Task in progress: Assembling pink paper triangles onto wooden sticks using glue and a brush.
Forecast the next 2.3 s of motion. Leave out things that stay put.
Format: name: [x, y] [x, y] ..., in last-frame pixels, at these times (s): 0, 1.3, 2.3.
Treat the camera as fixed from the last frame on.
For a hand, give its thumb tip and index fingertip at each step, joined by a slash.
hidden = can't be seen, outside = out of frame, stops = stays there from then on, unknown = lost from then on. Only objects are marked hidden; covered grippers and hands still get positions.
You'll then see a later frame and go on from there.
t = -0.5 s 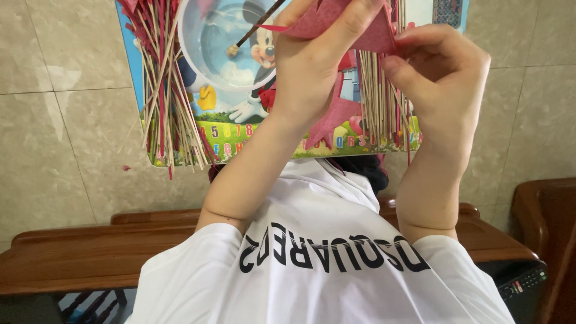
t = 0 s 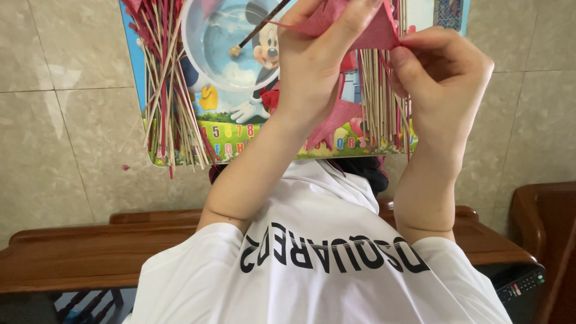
pink paper triangle: [360, 24] [365, 26] [394, 70]
left hand: [365, 6]/outside outside/[368, 1] [388, 78]/[384, 59]
right hand: [398, 51]/[401, 50] [406, 48]/[411, 47] [410, 74]/[416, 58]

